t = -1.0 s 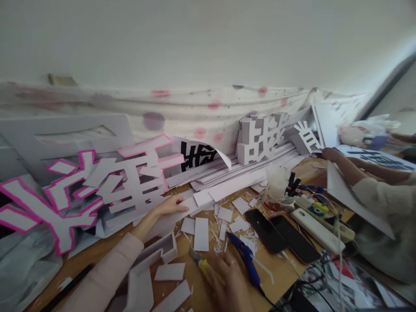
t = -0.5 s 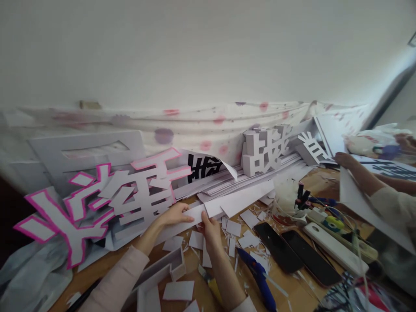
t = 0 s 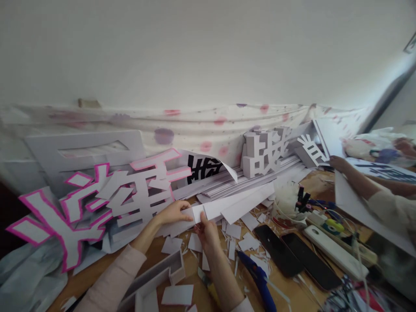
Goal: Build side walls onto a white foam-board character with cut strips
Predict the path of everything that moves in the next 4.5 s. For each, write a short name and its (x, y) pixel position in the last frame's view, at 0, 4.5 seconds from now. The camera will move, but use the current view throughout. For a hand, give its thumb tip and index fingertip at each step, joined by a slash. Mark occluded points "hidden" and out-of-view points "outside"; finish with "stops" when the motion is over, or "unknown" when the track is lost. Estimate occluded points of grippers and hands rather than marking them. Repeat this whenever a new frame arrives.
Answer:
short white foam strip: (198, 213) outside
left hand: (195, 220)/(191, 216) outside

